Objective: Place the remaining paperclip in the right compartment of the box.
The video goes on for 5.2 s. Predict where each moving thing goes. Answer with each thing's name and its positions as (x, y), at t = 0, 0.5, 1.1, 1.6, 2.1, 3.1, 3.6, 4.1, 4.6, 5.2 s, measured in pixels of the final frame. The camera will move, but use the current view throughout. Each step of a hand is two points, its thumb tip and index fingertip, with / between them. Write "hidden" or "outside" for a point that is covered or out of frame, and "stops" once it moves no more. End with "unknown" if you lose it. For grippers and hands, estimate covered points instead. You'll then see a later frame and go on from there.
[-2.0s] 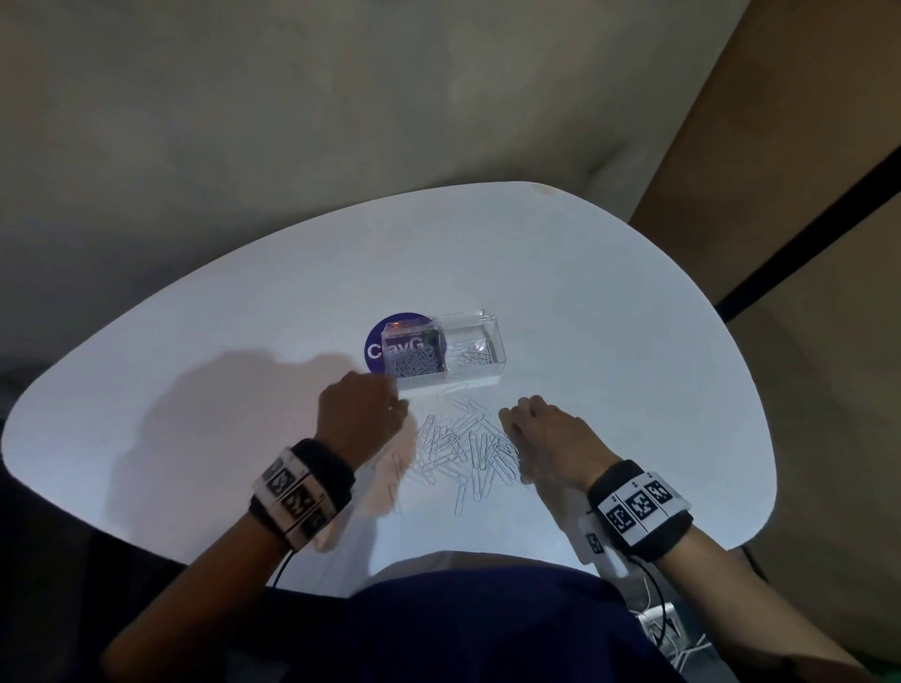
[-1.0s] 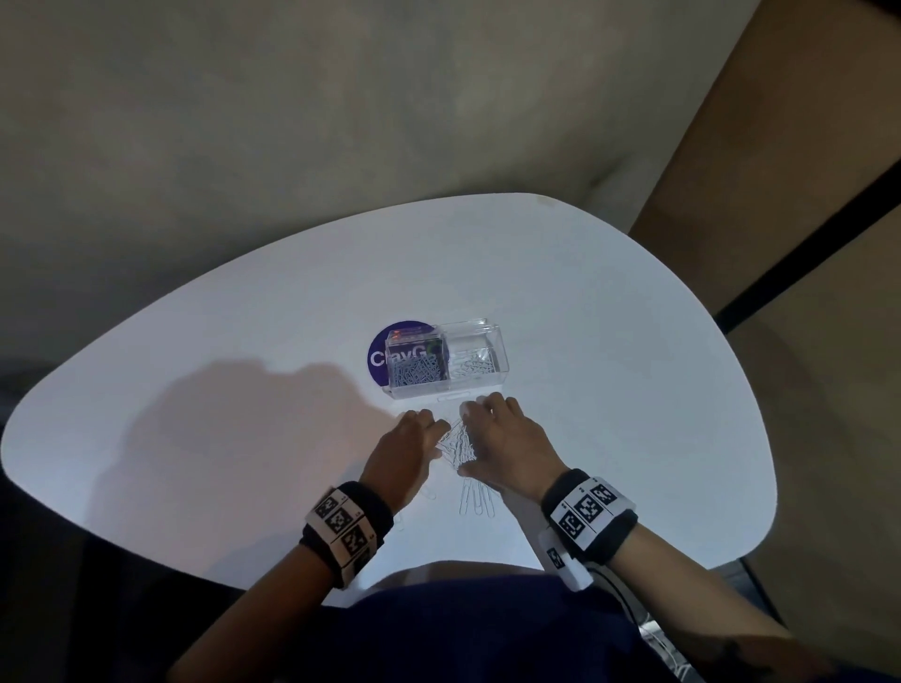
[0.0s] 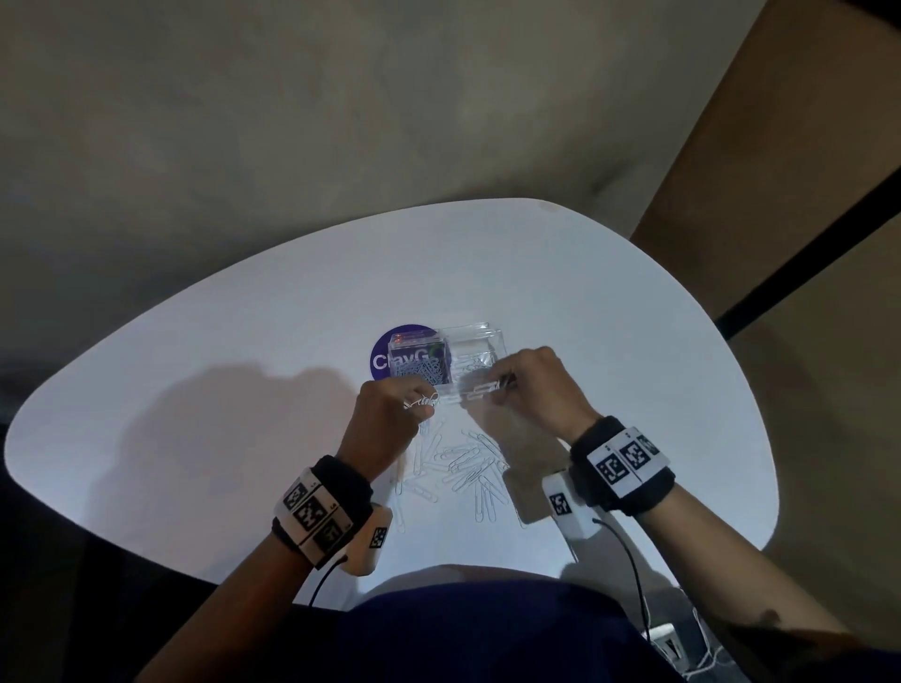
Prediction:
bunch of white paperclips: (486, 387) (478, 343) hidden hidden hidden hidden hidden hidden hidden hidden
bunch of white paperclips: (420, 401) (427, 385) (486, 345) hidden hidden hidden hidden hidden hidden hidden
bunch of white paperclips: hidden hidden hidden (477, 464) (472, 458) (473, 458) (485, 440) (489, 345) (486, 341) hidden
bunch of white paperclips: hidden hidden hidden (421, 464) (451, 454) (460, 459) (450, 447) (440, 424) (451, 379) (489, 351)
left hand: (427, 411)/(434, 403) (434, 393)/(438, 384) (482, 352)/(489, 345) (378, 497)/(375, 441) (447, 474)/(448, 442) (458, 482)/(458, 452) (446, 458)/(446, 444) (450, 440)/(444, 430) (462, 393)/(456, 383) (476, 355)/(487, 362)
right hand: (490, 401)/(480, 384) (479, 362)/(471, 342) (528, 389)/(530, 396) (517, 524)/(507, 447) (483, 465)/(472, 438) (477, 487)/(480, 446) (497, 450)/(483, 429) (499, 356)/(486, 346) (491, 347)/(479, 336) (519, 473)/(512, 445)

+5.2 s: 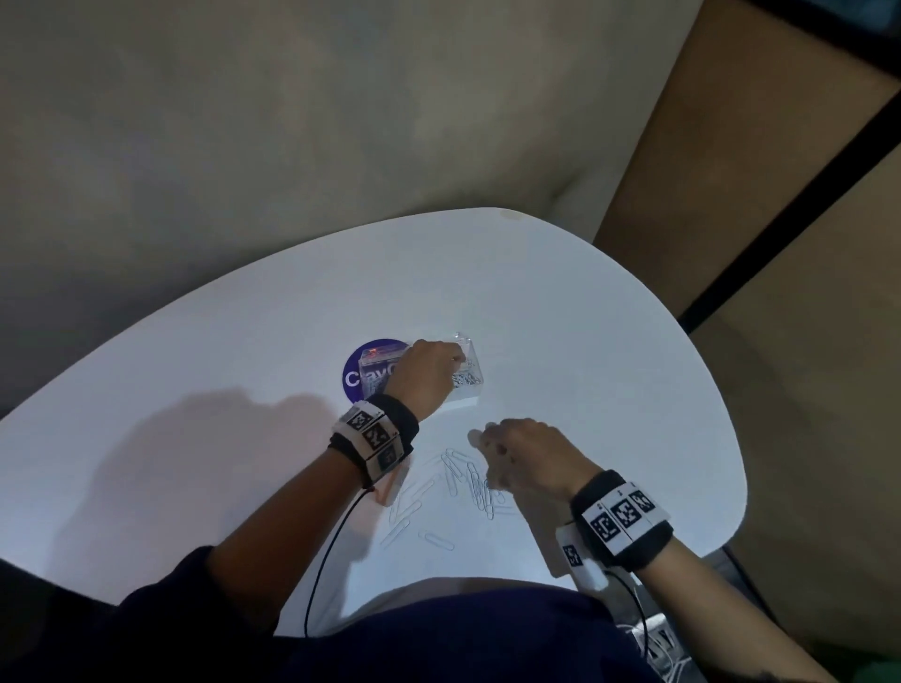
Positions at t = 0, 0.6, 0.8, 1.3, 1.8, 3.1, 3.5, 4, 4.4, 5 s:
bunch of white paperclips: (412, 500) (402, 500) (419, 475) (434, 480) (436, 467) (454, 345) (450, 345) hidden hidden hidden
bunch of white paperclips: hidden hidden hidden hidden hidden (478, 486) (478, 486) (464, 472) (485, 452) (502, 473)
left hand: (447, 365)/(459, 372) (398, 546)/(399, 461) (415, 494)/(420, 456) (427, 517)/(424, 469) (422, 482)/(419, 477) (444, 358)/(442, 356) (432, 359)/(452, 353) (430, 476)/(434, 457) (415, 462)/(428, 455) (426, 463)/(422, 462)
right hand: (497, 481)/(488, 453) (461, 503)/(434, 447) (460, 495)/(441, 458) (467, 502)/(448, 463) (468, 463)/(470, 466) (504, 383)/(490, 382) (487, 483)/(495, 472) (490, 476)/(484, 478) (493, 462)/(500, 461) (521, 489)/(512, 491)

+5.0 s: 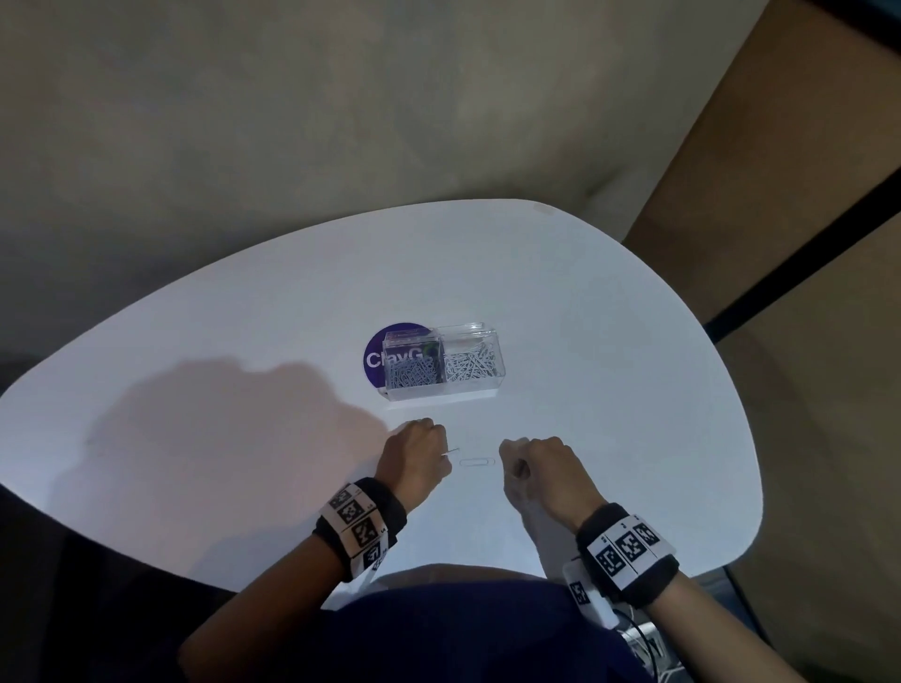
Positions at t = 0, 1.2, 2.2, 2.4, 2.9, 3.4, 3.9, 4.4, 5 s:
bunch of white paperclips: (518, 466) (497, 348) hidden hidden hidden hidden hidden hidden hidden
few white paperclips: (450, 451) (471, 445) (442, 454) (445, 439) (454, 401) (462, 363) hidden hidden hidden
single white paperclip: (474, 462) hidden (495, 476) (493, 472) (483, 394) (493, 348) hidden hidden hidden
left hand: (441, 450)/(437, 448) (461, 453)/(458, 453) (440, 464)/(441, 463) (421, 460)/(436, 465) (414, 489)/(424, 472) (445, 370)/(460, 373) (400, 323)/(400, 313) (391, 333)/(387, 327) (397, 365)/(402, 353)
right hand: (535, 484)/(525, 485) (489, 353)/(486, 350) (522, 482)/(524, 477) (516, 480)/(524, 473) (482, 407)/(509, 407) (497, 354)/(489, 356) (502, 331)/(503, 337) (496, 364)/(488, 327) (502, 335)/(502, 333)

